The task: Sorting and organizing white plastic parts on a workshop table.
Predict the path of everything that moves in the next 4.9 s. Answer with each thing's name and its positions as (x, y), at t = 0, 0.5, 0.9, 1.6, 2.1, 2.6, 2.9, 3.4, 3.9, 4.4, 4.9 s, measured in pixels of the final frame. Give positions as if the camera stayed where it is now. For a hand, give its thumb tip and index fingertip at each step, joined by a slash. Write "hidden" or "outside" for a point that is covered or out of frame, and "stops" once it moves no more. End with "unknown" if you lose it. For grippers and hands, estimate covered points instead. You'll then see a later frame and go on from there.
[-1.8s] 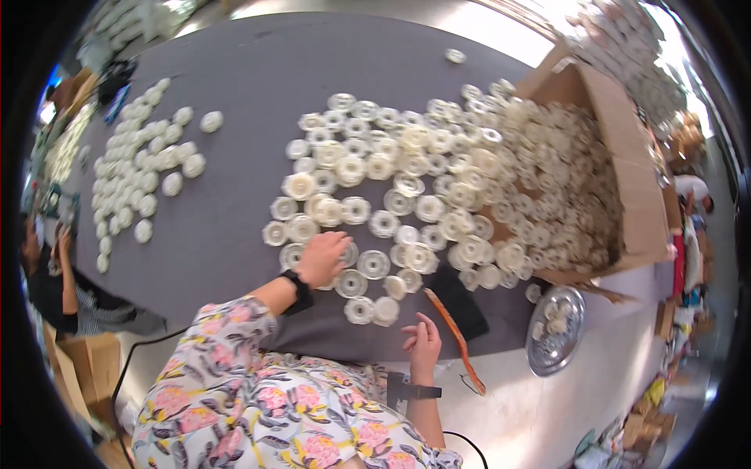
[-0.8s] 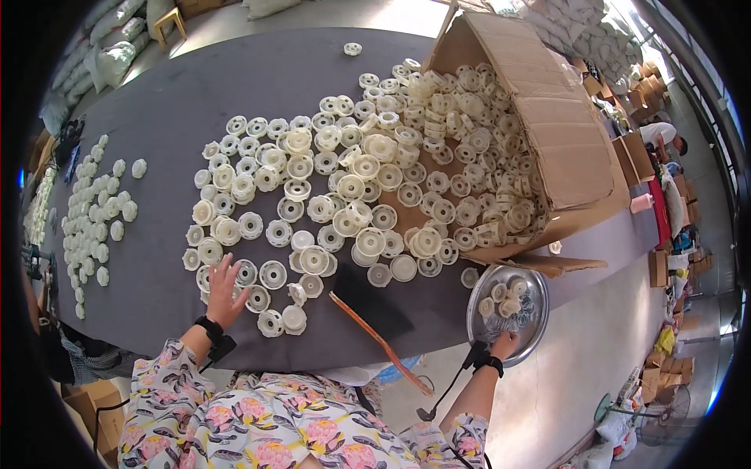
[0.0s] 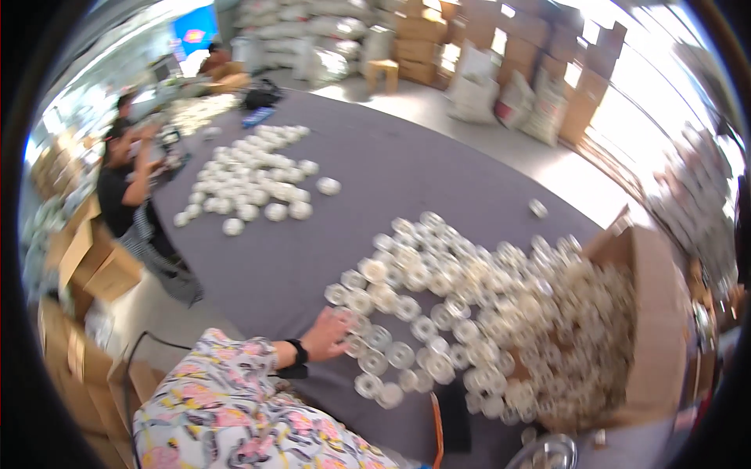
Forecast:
bunch of metal wire springs: hidden hidden hidden (349, 389) (341, 395) (360, 396) (374, 412) (377, 412) (383, 428) (372, 410) (350, 408)
round white plastic part: (368, 385) (368, 385) (368, 385) (368, 385) (368, 385) (368, 385) (368, 385) (368, 385) (368, 385) (356, 388) (352, 381)
left hand: (348, 346)/(355, 324) (401, 382)/(411, 353) (366, 388)/(380, 368) (349, 365)/(359, 358) (339, 386)/(350, 378) (359, 385)/(366, 380) (367, 372)/(376, 354) (386, 399)/(398, 386) (390, 380)/(401, 363) (343, 396)/(362, 382) (328, 403)/(347, 399)
right hand: (523, 430)/(528, 432) (447, 410)/(467, 398) (364, 380)/(382, 371) (371, 381)/(359, 378) (354, 387)/(352, 384) (361, 399)/(371, 394) (382, 407)/(392, 401) (398, 407)/(395, 400) (410, 418)/(401, 412) (390, 411)/(388, 403) (365, 402)/(362, 394)

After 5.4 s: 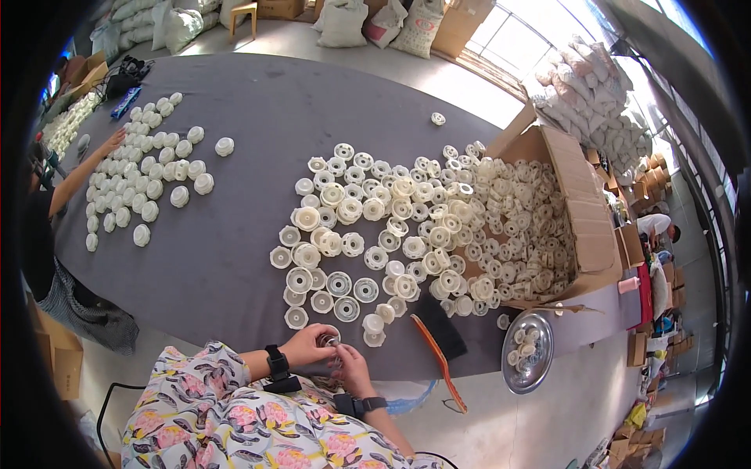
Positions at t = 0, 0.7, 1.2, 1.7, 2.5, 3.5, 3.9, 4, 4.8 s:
bunch of metal wire springs: (336, 361) (361, 371) (355, 365) (347, 350) hidden hidden hidden hidden hidden
bunch of metal wire springs: hidden hidden hidden hidden hidden (525, 363) (530, 377) (530, 375) (362, 340)
round white plastic part: (306, 256) (306, 256) (306, 256) (267, 278) (256, 300) stops
left hand: (334, 351)/(336, 336) (327, 347)/(328, 328) (309, 269)/(307, 240) (265, 286)/(261, 274) (260, 305)/(256, 288) (293, 312)/(295, 291) (307, 310)/(308, 290) (320, 309)/(321, 290) (354, 343)/(363, 315)
right hand: (339, 347)/(333, 346) (371, 356)/(360, 356) (365, 355)/(359, 350) (360, 343)/(349, 337) (347, 341)/(334, 339) (518, 365)/(530, 364) (534, 375)/(537, 374) (537, 372)/(535, 369) (369, 329)/(358, 331)

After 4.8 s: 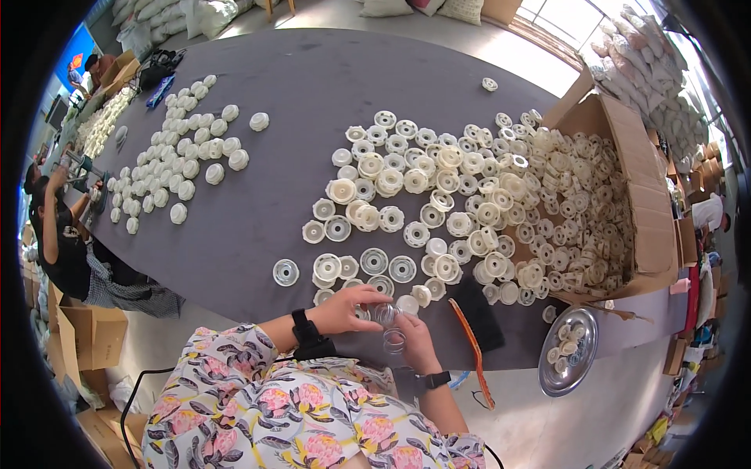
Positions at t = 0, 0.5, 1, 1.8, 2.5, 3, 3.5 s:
bunch of metal wire springs: (390, 326) (365, 320) (366, 318) (358, 314) (366, 322) (378, 327) (380, 333)
left hand: (379, 329)/(392, 300) (348, 323)/(364, 297) (348, 315)/(361, 293) (346, 324)/(362, 304) (345, 294)/(353, 302) (359, 294)/(362, 299) (360, 314)/(369, 300)
right hand: (399, 314)/(388, 315) (372, 317)/(369, 310) (374, 317)/(375, 308) (379, 315)/(377, 318) (382, 314)/(375, 320) (389, 320)/(384, 321) (395, 317)/(376, 315)

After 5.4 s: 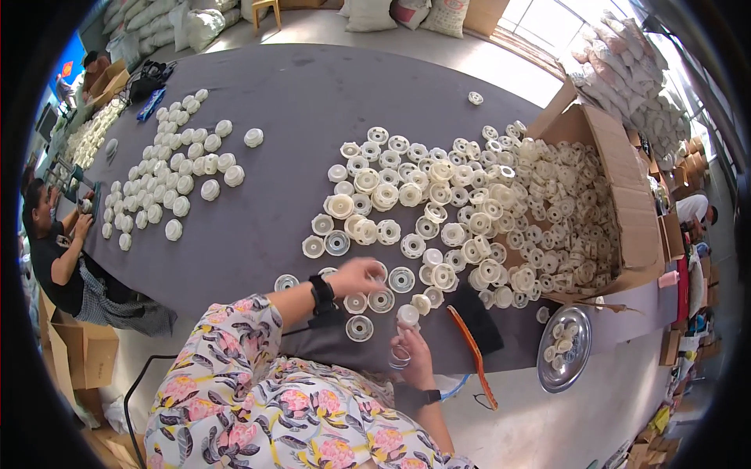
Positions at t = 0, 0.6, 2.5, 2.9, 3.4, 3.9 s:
bunch of metal wire springs: (400, 354) (420, 360) (412, 342) (435, 347) (446, 358) hidden
round white plastic part: (365, 232) (346, 230) (291, 254) stops
round white plastic part: (388, 232) (388, 232) (388, 232) (407, 256) (443, 343) (434, 354)
left hand: (380, 290)/(380, 280) (337, 235)/(330, 228) (408, 284)/(410, 269) (398, 269)/(403, 242) (424, 351)/(442, 337) (401, 356)/(413, 347)
right hand: (407, 332)/(398, 325) (430, 340)/(421, 335) (421, 344)/(416, 341) (441, 351)/(437, 351) (447, 361)/(444, 362) (423, 364)/(428, 356)

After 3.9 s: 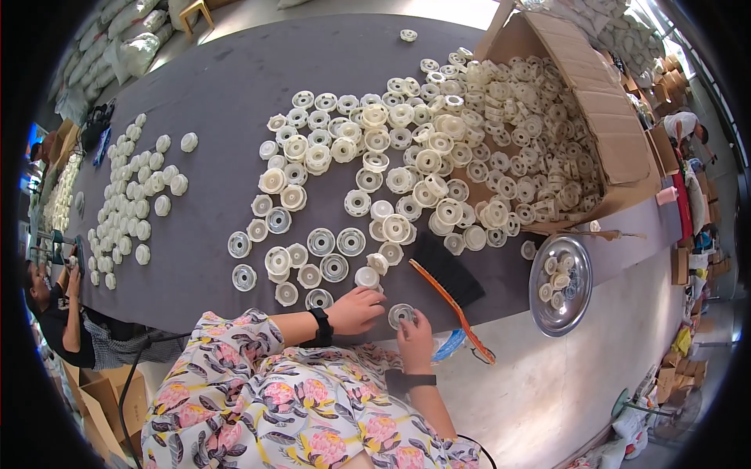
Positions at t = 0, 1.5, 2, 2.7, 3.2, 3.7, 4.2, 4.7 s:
bunch of metal wire springs: hidden (562, 284) (548, 292) (417, 297) (465, 320) (477, 317) (473, 312) (434, 306)
round white plastic part: (402, 317) (401, 299) stops
left hand: (371, 324)/(382, 312) (377, 316)/(386, 306) (407, 309)/(415, 302) (398, 310)/(401, 302) (442, 324)/(442, 323) (463, 319)/(466, 317) (456, 334)/(461, 311) (413, 306)/(409, 333)
right hand: (400, 328)/(402, 318) (564, 281)/(571, 289) (559, 290)/(552, 284) (429, 286)/(413, 283) (480, 312)/(467, 303) (487, 310)/(483, 302) (485, 305)/(487, 296) (453, 296)/(456, 283)

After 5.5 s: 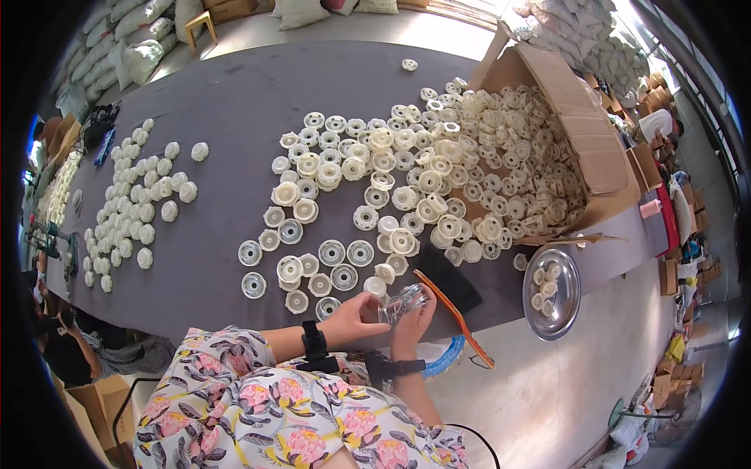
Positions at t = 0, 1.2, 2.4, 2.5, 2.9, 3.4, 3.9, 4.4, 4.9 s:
bunch of metal wire springs: (404, 304) (410, 301) (426, 309) (424, 306) (425, 294) (416, 284) (413, 290) (393, 289) (388, 291)
round white plastic part: (329, 175) (329, 175) (329, 175) (329, 175) (329, 175) (307, 185) (248, 188) (217, 232) (206, 224)
single metal wire spring: hidden (376, 305) (352, 214) (355, 208) (305, 195) hidden hidden hidden hidden
left hand: (385, 326)/(380, 313) (370, 303)/(372, 308) (358, 224)/(351, 208) (361, 218)/(354, 203) (312, 206)/(300, 193) (315, 197)/(299, 184) (243, 189)/(245, 190) (215, 233)/(213, 240) (220, 227)/(210, 219)
right hand: (419, 295)/(422, 287) (423, 292)/(424, 283) (439, 300)/(432, 298) (438, 298)/(431, 296) (438, 285)/(428, 283) (428, 273)/(417, 274) (427, 278)/(417, 277) (407, 276)/(397, 278) (401, 276)/(392, 276)

